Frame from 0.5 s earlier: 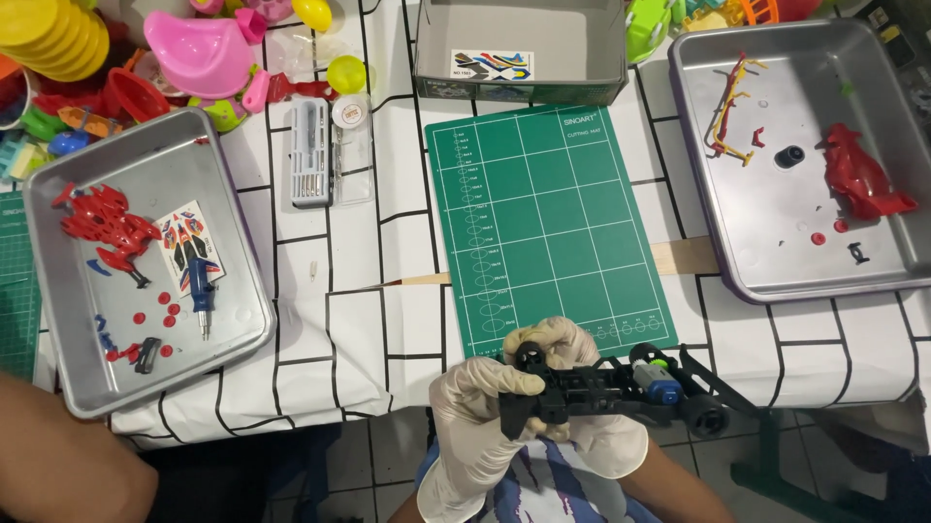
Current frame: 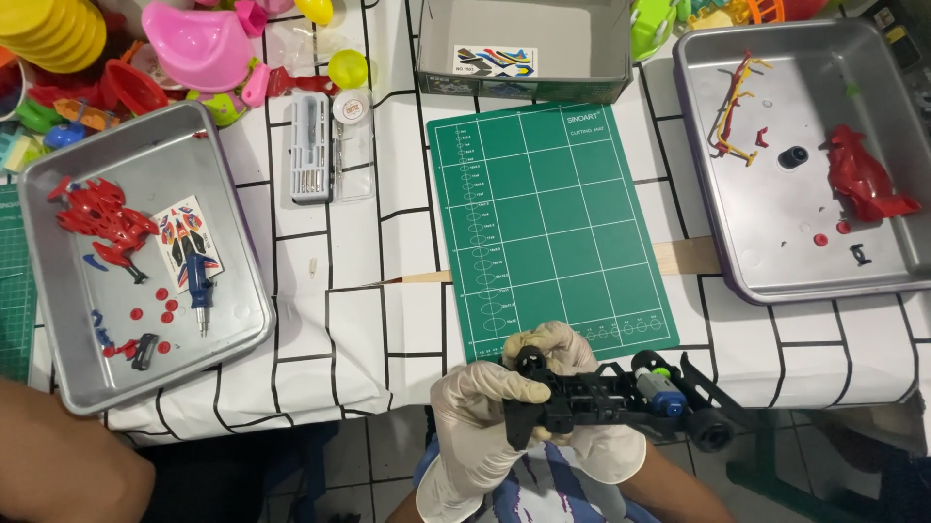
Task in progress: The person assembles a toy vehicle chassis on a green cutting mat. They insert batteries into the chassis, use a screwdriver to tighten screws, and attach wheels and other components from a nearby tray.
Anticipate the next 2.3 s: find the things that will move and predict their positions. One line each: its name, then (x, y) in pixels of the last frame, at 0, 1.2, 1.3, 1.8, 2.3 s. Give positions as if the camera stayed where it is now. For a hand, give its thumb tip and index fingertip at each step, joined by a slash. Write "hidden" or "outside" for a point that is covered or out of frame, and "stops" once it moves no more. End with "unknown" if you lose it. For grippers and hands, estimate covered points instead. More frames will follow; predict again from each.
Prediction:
black toy car chassis: (614, 398) (616, 392) (610, 394) (562, 315) (572, 297)
left hand: (546, 419)/(532, 387) (554, 415)/(540, 388) (548, 422)/(534, 389) (545, 369)/(520, 356) (547, 389)/(537, 381)
right hand: (586, 456)/(570, 435) (581, 409)/(554, 404) (595, 406)/(554, 380) (580, 398)/(503, 303) (603, 359)/(526, 320)

